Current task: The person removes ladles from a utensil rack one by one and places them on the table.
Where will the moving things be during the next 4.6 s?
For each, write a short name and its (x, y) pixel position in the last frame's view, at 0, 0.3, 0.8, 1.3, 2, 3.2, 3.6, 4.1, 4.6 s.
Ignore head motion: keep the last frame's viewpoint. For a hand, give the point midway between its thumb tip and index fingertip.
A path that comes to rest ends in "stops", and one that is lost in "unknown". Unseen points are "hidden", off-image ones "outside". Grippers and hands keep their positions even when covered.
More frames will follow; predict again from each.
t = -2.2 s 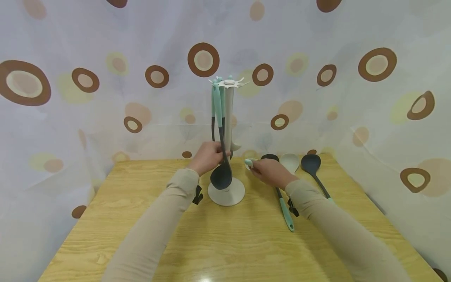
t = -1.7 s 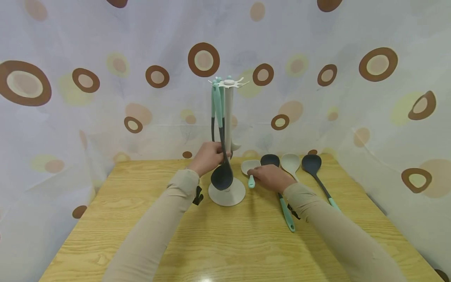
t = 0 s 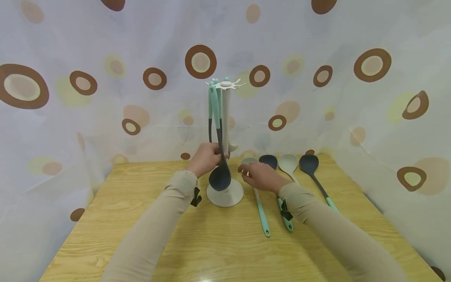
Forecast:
black ladle with mint handle: (220, 143) (220, 143) (220, 143) (216, 144) (225, 141) (220, 144) (214, 144) (190, 153) (173, 167)
left hand: (233, 156) (233, 156) (230, 156) (223, 154) (234, 148) (230, 152) (224, 154) (201, 161) (183, 170)
right hand: (245, 173) (240, 163) (229, 149) stops

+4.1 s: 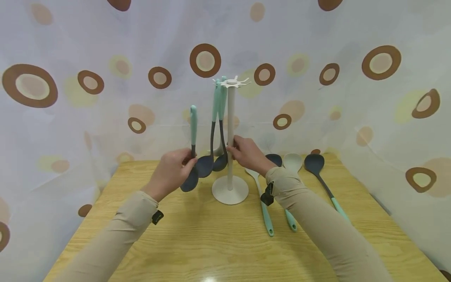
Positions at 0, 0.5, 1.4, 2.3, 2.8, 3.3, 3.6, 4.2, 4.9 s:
black ladle with mint handle: (193, 151) (176, 165) (177, 193) (175, 202) (176, 202) (169, 202) (163, 202) (149, 201) (145, 202)
left hand: (204, 159) (187, 168) (183, 192) (182, 194) (182, 193) (177, 192) (171, 190) (164, 186) (161, 187)

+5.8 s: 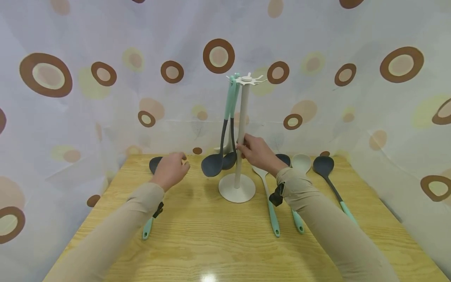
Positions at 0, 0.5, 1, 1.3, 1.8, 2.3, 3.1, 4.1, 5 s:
black ladle with mint handle: (223, 132) (223, 132) (227, 130) (228, 131) (233, 135) (233, 133) (214, 145) (189, 175) (185, 190)
left hand: (194, 161) (229, 144) (233, 142) (235, 143) (239, 147) (239, 146) (223, 154) (199, 176) (192, 184)

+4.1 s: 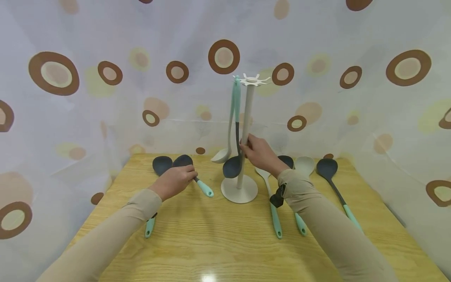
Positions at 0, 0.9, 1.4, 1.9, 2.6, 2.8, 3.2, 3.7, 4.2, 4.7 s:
black ladle with mint handle: (194, 176) (190, 191) (185, 193) (183, 194) (180, 193) (180, 193) (182, 193) (181, 192) (189, 184) (189, 184)
left hand: (202, 176) (196, 183) (193, 185) (195, 185) (193, 181) (192, 180) (192, 183) (190, 182) (204, 168) (235, 153)

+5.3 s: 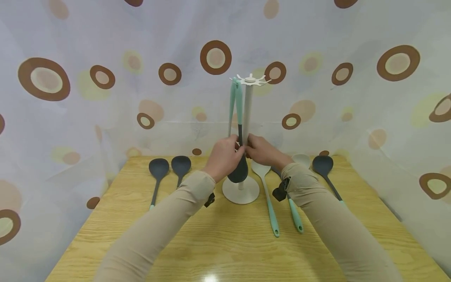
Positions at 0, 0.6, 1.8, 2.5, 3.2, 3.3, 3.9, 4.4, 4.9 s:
black ladle with mint handle: (240, 135) (241, 136) (226, 138) (212, 155) (210, 182) (210, 184) (206, 200) stops
left hand: (247, 146) (248, 146) (234, 151) (220, 164) (216, 182) (215, 182) (213, 190) stops

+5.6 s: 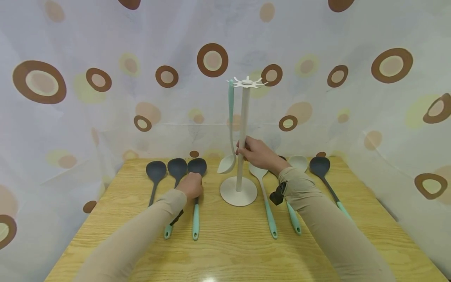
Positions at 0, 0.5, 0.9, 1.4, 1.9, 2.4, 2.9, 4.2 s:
white ladle with mint handle: (231, 131) (231, 131) (231, 131) (231, 131) (231, 131) (237, 132) (231, 130) (224, 169)
left hand: (205, 186) (205, 186) (207, 186) (211, 178) (239, 141) (244, 135) (239, 133) (228, 171)

